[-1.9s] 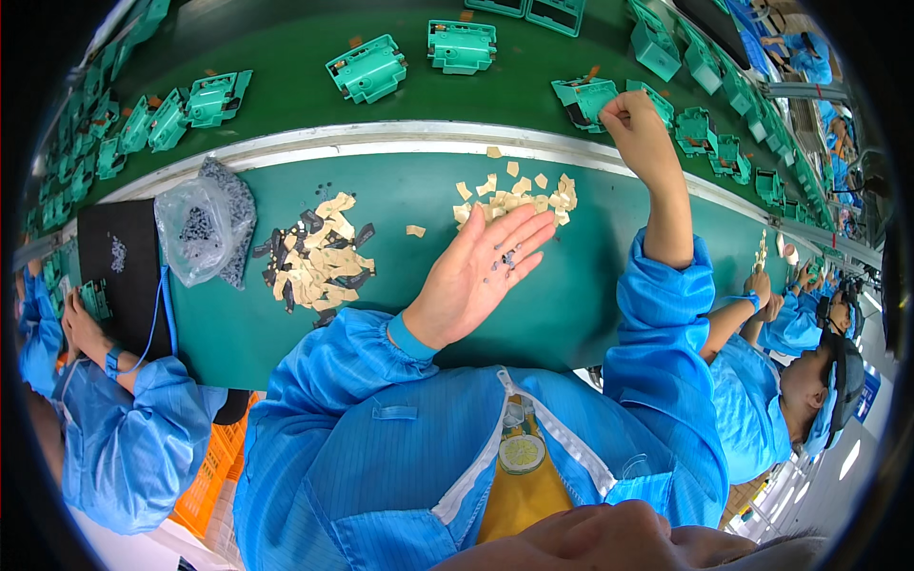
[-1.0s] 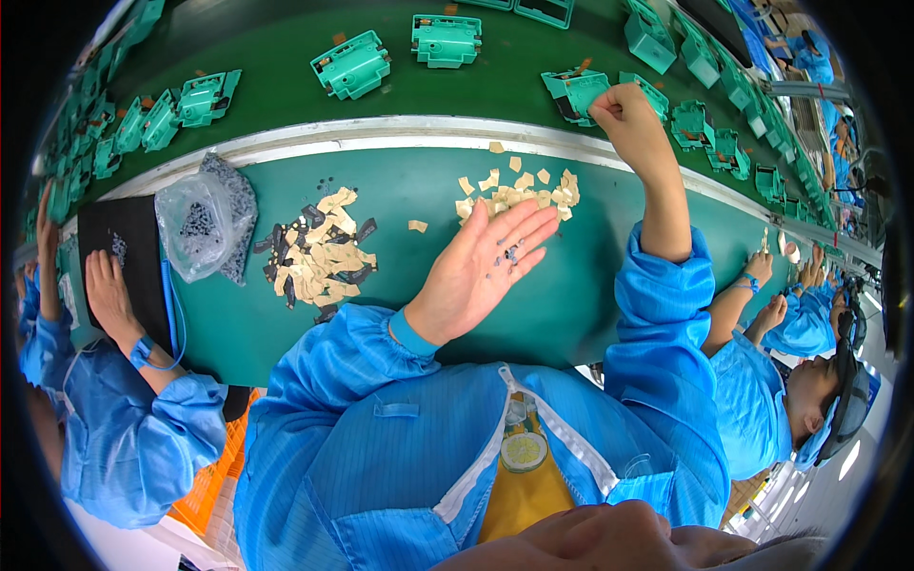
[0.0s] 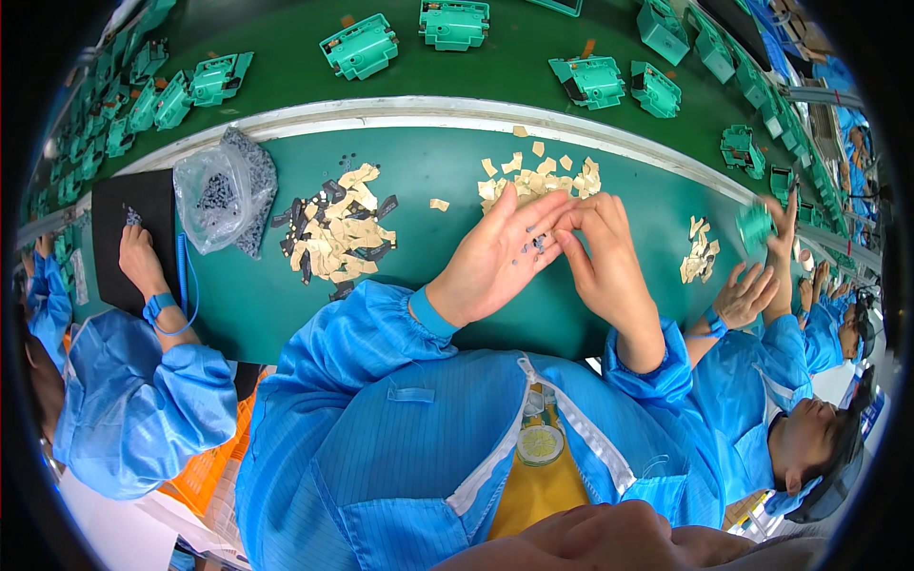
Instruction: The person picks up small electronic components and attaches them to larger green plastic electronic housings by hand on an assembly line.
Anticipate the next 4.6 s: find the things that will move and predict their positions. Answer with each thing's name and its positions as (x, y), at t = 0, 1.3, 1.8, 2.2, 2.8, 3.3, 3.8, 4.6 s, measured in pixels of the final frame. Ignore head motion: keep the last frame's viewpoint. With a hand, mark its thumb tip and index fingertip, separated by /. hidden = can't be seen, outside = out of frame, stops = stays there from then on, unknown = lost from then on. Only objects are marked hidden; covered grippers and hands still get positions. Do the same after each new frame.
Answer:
handful of tiny gray components: hidden hidden hidden hidden (524, 241) (513, 235) (527, 254) (550, 267)
right hand: (563, 235)/(568, 230) (645, 86)/(648, 92) (637, 86)/(643, 88) (631, 84)/(638, 82) (620, 85)/(627, 85) (714, 547)/(695, 523) (683, 564)/(676, 538) (568, 262)/(577, 257)

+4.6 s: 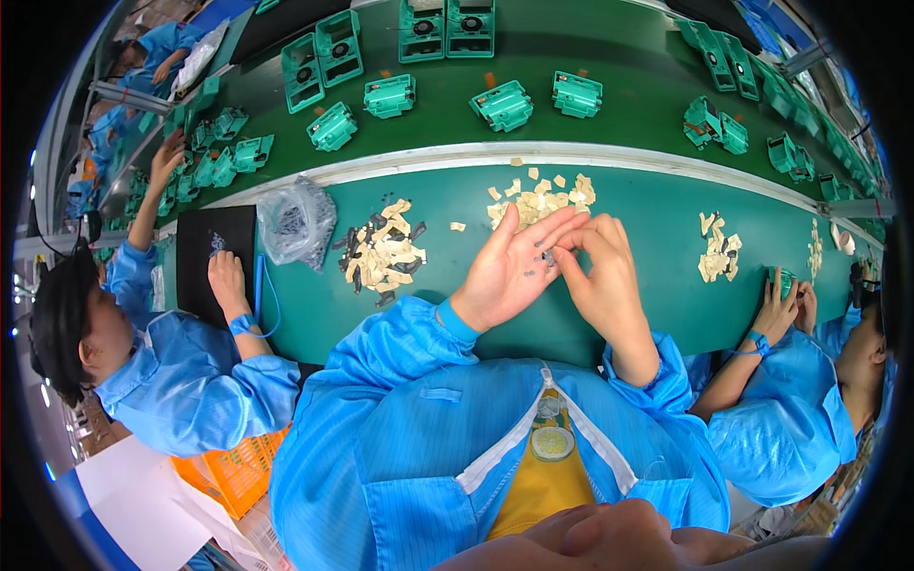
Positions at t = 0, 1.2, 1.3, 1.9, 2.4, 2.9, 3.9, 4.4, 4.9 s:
left hand: (508, 200)/(578, 209) (512, 212)/(574, 240) (512, 211)/(574, 239) unknown
right hand: (562, 255)/(568, 249) (725, 139)/(724, 141) (727, 139)/(725, 141) (723, 136)/(724, 140) (723, 137)/(722, 140) (717, 137)/(721, 137) (593, 243)/(597, 241) (600, 244)/(607, 241) (484, 267)/(485, 259)

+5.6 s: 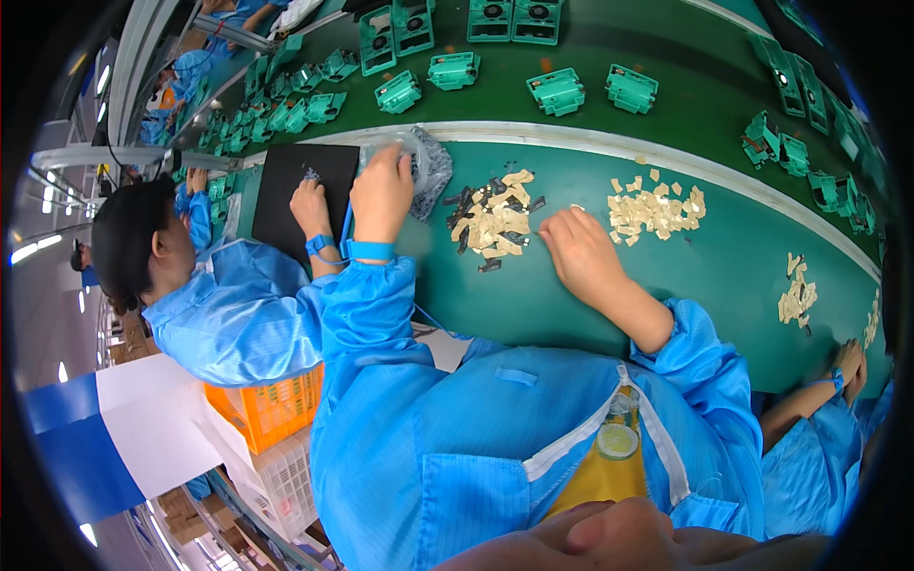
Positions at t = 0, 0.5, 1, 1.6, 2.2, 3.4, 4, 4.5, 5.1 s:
black adhesive strip: hidden (565, 251) (668, 217) (564, 204) (614, 237) (699, 256) (700, 246) (704, 244) (706, 255)
left hand: (403, 157)/(399, 151) (462, 148)/(456, 136) (657, 232)/(660, 208) (556, 214)/(558, 194) (597, 237)/(608, 217) (690, 260)/(697, 252) (704, 242)/(708, 233) (695, 251)/(695, 244) (696, 260)/(701, 254)
right hand: (550, 238)/(551, 235) (560, 247)/(558, 244) (670, 238)/(675, 231) (669, 244)/(669, 237) (641, 219)/(628, 229) (701, 265)/(701, 262) (699, 257)/(699, 257) (706, 256)/(707, 249) (711, 265)/(708, 259)

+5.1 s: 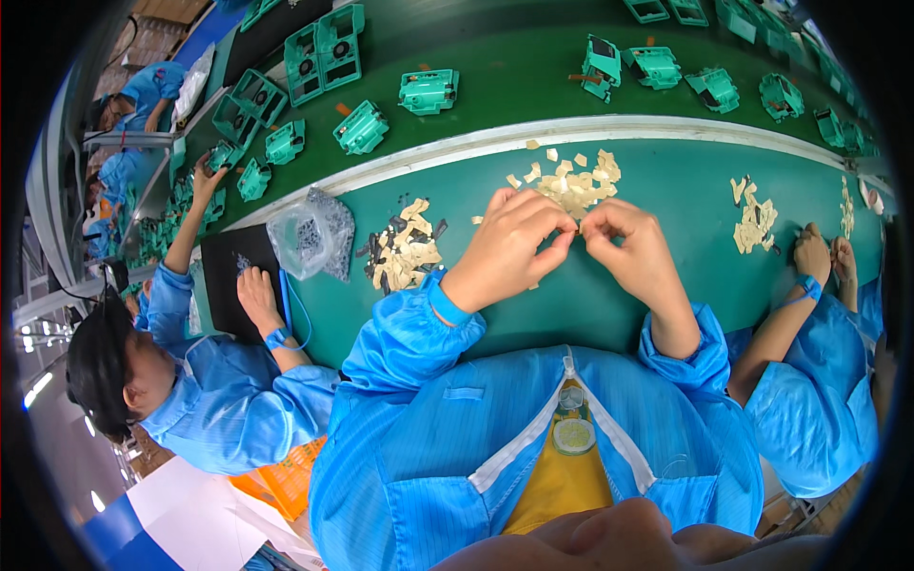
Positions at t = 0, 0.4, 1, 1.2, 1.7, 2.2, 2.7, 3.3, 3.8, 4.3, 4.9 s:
green plastic housing: (600, 67) (600, 67) (600, 67) (593, 68) (621, 285) (621, 281) (623, 277) stops
black adhesive strip: (578, 228) (570, 193) (590, 195) (596, 195) (613, 197) (654, 285) (650, 296) stops
left hand: (565, 240)/(566, 232) (552, 215)/(550, 205) (559, 224)/(557, 207) (557, 236)/(559, 222) (568, 264)/(571, 245) (612, 320)/(627, 250) (619, 311)/(627, 233) (621, 311)/(635, 236) (620, 304)/(639, 243) (623, 304)/(639, 247) (625, 309)/(641, 240)
right hand: (590, 236)/(586, 230) (577, 184)/(583, 187) (602, 51)/(633, 38) (582, 57)/(641, 20) (636, 275)/(625, 208) (658, 285)/(663, 285) (644, 302)/(656, 299) stops

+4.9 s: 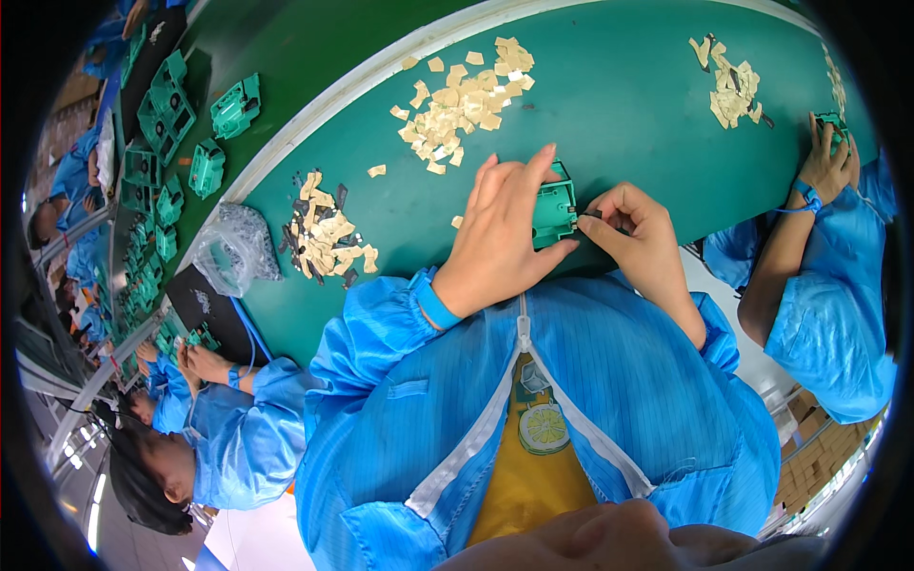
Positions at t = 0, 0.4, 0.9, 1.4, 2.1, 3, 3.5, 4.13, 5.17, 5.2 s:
green plastic housing: (551, 208) (538, 219) (536, 220) (531, 215) (521, 214) (313, 96) (292, 56) stops
black adhesive strip: (590, 216) (578, 221) (557, 241) (543, 245) (529, 238) hidden hidden hidden hidden hidden
black adhesive strip: hidden hidden hidden hidden hidden hidden (358, 185) (444, 147) (506, 118) (506, 119)
left hand: (562, 239)/(554, 154) (554, 254)/(528, 162) (534, 266)/(529, 196) (522, 261)/(520, 196) (511, 255)/(500, 190) (308, 229)/(242, 215) (358, 193)/(349, 190) (432, 163)/(426, 147) (497, 129)/(494, 119) (499, 130)/(495, 119)
right hand: (583, 222)/(599, 222) (578, 229)/(586, 228) (563, 248)/(572, 248) (552, 249)/(562, 246) (541, 233)/(559, 197) (339, 75)/(356, 63) (392, 60)/(392, 47) (460, 149)/(453, 162) (517, 123)/(508, 115) (517, 123)/(508, 114)

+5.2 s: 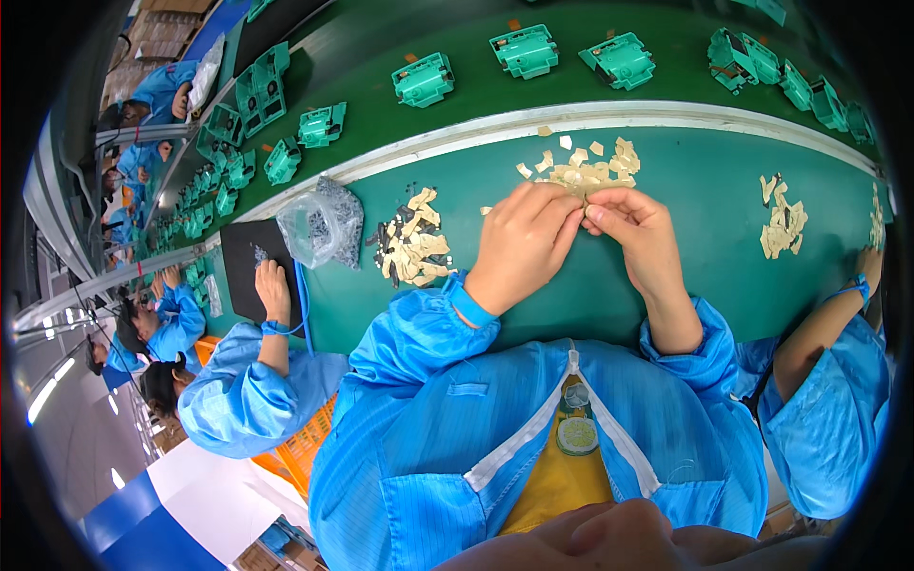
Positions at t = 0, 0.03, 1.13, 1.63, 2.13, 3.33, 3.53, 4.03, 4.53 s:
black adhesive strip: (586, 206) (585, 206) (594, 189) (592, 202) (589, 202) (608, 172) (606, 167) (590, 166) (605, 161)
left hand: (575, 214)/(574, 205) (576, 215)/(576, 206) (556, 181)/(551, 175) (580, 209)/(576, 201) (580, 211)/(579, 204) (570, 210)/(563, 201) (563, 209)/(556, 203) (562, 208)/(558, 201) (572, 217)/(564, 208)
right hand: (594, 211)/(588, 200) (593, 211)/(588, 200) (608, 196)/(603, 184) (601, 201)/(607, 192) (599, 207)/(596, 200) (611, 177)/(609, 166) (605, 174)/(608, 176) (597, 165)/(601, 169) (609, 162)/(611, 170)

